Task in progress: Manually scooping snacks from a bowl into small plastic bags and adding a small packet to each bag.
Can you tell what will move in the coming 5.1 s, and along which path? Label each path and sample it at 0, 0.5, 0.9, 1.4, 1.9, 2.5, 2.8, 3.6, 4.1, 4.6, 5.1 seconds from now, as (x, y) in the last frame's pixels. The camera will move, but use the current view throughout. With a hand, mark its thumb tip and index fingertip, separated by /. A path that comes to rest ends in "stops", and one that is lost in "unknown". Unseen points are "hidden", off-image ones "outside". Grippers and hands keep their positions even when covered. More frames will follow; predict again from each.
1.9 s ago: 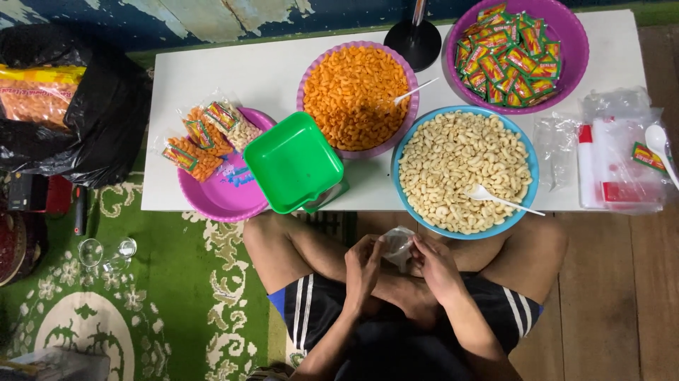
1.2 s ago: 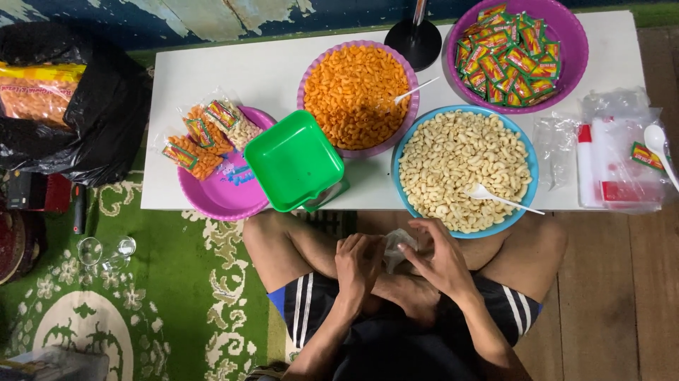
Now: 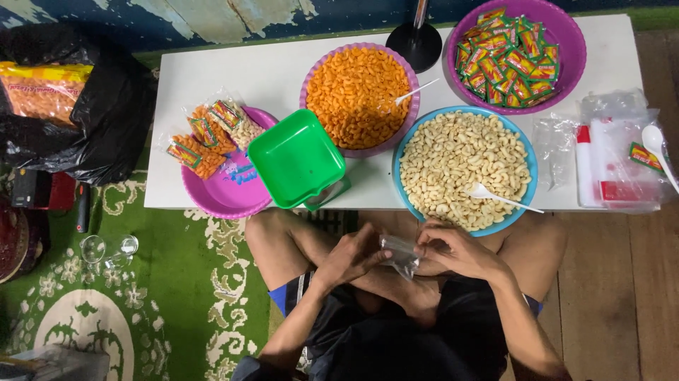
small clear plastic bag: (400, 254) (400, 239) (398, 242) (402, 251) (398, 246) (397, 236) (396, 242) (395, 244) (391, 238) (394, 240) (400, 248)
left hand: (390, 256)/(377, 244) (386, 243)/(388, 249) (382, 238)/(388, 242) (378, 238)/(392, 248) (378, 238)/(378, 237) (397, 249)/(392, 246) (391, 248)/(385, 248) (383, 245)/(388, 237) (388, 250)/(379, 235) (384, 243)/(382, 245) (388, 249)/(380, 250)
right hand: (419, 249)/(422, 252) (420, 250)/(424, 251) (417, 258)/(420, 259) (415, 247)/(409, 230) (411, 240)/(419, 238) (409, 244)/(408, 231) (413, 236)/(414, 240) (405, 249)/(410, 251) (406, 251)/(411, 243) (412, 243)/(414, 237) (415, 241)/(414, 245)

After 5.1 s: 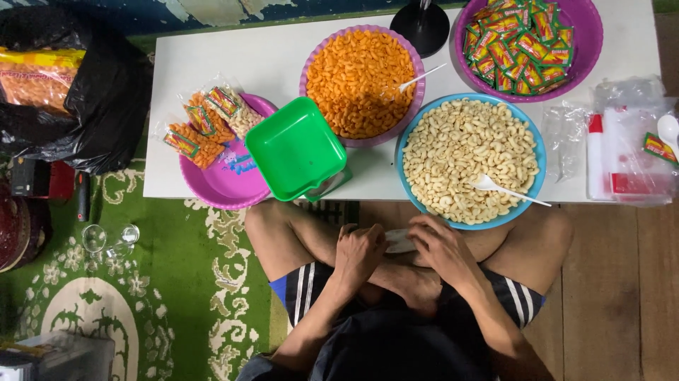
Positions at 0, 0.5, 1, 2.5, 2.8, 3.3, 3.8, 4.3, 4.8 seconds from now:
small clear plastic bag: (399, 240) (396, 238) (401, 229) (413, 220) (418, 214) (444, 203) (442, 191) (443, 186) (447, 184)
white plastic spoon: (506, 190) (506, 190) (506, 190) (504, 188) (524, 188) (521, 193) (513, 182) (536, 188) (489, 195)
left hand: (386, 241)/(379, 242) (380, 236)/(378, 233) (382, 231)/(388, 225) (399, 215)/(397, 206) (403, 207)/(399, 206) (421, 202)/(416, 209) (420, 191)/(413, 198) (427, 182)/(419, 190) (434, 186)/(427, 193)
right hand: (414, 234)/(413, 238) (415, 240)/(410, 235) (413, 240)/(412, 226) (504, 193)/(502, 187) (523, 199)/(515, 194) (514, 198)/(506, 196) (512, 192)/(503, 185) (538, 196)/(522, 194) (489, 204)/(480, 200)

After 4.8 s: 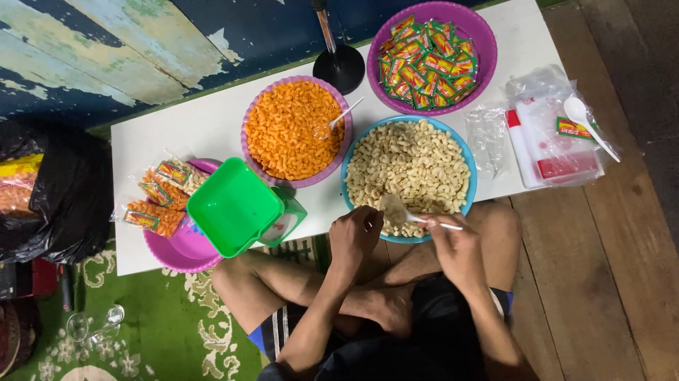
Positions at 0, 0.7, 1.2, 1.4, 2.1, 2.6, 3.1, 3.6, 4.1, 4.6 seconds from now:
white plastic spoon: (419, 219) (437, 225) (467, 192) (457, 192) (443, 194) (452, 198) (435, 214) (417, 215) (422, 222) (420, 233)
left hand: (379, 215)/(376, 222) (375, 217)/(373, 221) (369, 223)/(370, 231) (370, 229)/(371, 234) (366, 222)/(368, 226) (371, 208)/(373, 211) (375, 210)/(376, 212) (384, 217)/(385, 222) stops
right hand: (430, 224)/(421, 221) (453, 231)/(441, 228) (474, 199)/(468, 196) (462, 197)/(453, 194) (452, 196)/(443, 192) (467, 200)/(455, 198) (441, 212)/(432, 211) (412, 214)/(408, 214) (425, 230)/(419, 221) (428, 238)/(415, 233)

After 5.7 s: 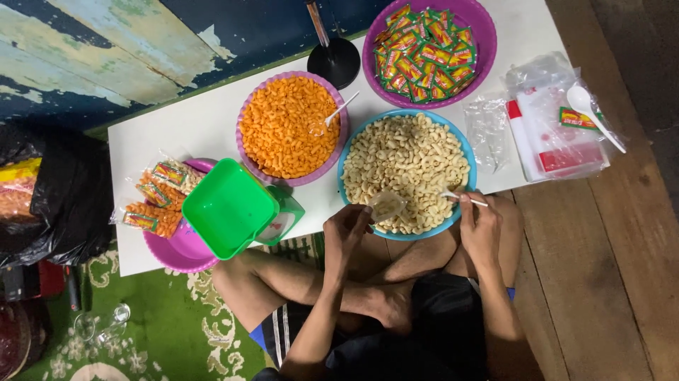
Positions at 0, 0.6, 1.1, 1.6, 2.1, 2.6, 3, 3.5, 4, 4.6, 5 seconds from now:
small clear plastic bag: (386, 205) (386, 206) (387, 204) (386, 203) (390, 206) (383, 212) (376, 214) (380, 220) (378, 235) (379, 240) (382, 225)
white plastic spoon: (457, 197) (441, 189) (446, 194) (438, 205) (416, 215) (394, 231) (408, 224) (447, 198) (400, 223) (398, 225) (405, 216)
left hand: (366, 209)/(372, 214) (368, 209)/(372, 215) (370, 209)/(374, 214) (369, 204)/(374, 206) (376, 210)/(379, 211) (364, 214)/(367, 218) (361, 216)/(366, 221) (360, 222)/(365, 227) (357, 233)/(357, 235) (358, 239)/(355, 241) (358, 224)/(354, 234)
right hand: (462, 196)/(454, 197) (444, 193)/(438, 186) (452, 196)/(444, 192) (447, 209)/(437, 204) (422, 217)/(414, 214) (395, 235)/(387, 229) (417, 224)/(409, 226) (443, 205)/(434, 212) (390, 235)/(398, 237) (390, 238)/(400, 246) (398, 229)/(407, 234)

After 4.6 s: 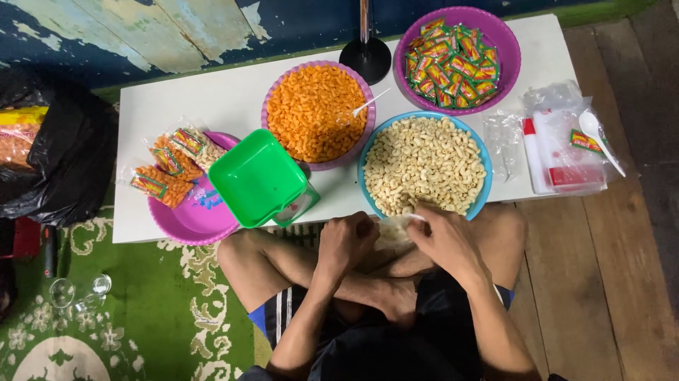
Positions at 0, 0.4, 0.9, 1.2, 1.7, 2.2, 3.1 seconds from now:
small clear plastic bag: (394, 231) (398, 216) (399, 217) (399, 215) (396, 214) (393, 217) (398, 212)
white plastic spoon: (415, 217) (422, 210) (425, 211) (424, 212) (441, 224) (487, 221) (456, 205)
left hand: (373, 228)/(369, 230) (378, 211)/(369, 223) (382, 214)/(376, 221) (387, 217)/(376, 226) (376, 216)/(373, 225) (375, 216)/(372, 231) (383, 214)/(381, 228)
right hand: (407, 229)/(415, 237) (413, 222)/(421, 228) (415, 224)/(421, 228) (415, 226)/(419, 228) (445, 208)/(432, 218) (503, 210)/(494, 221) (467, 206)/(455, 204)

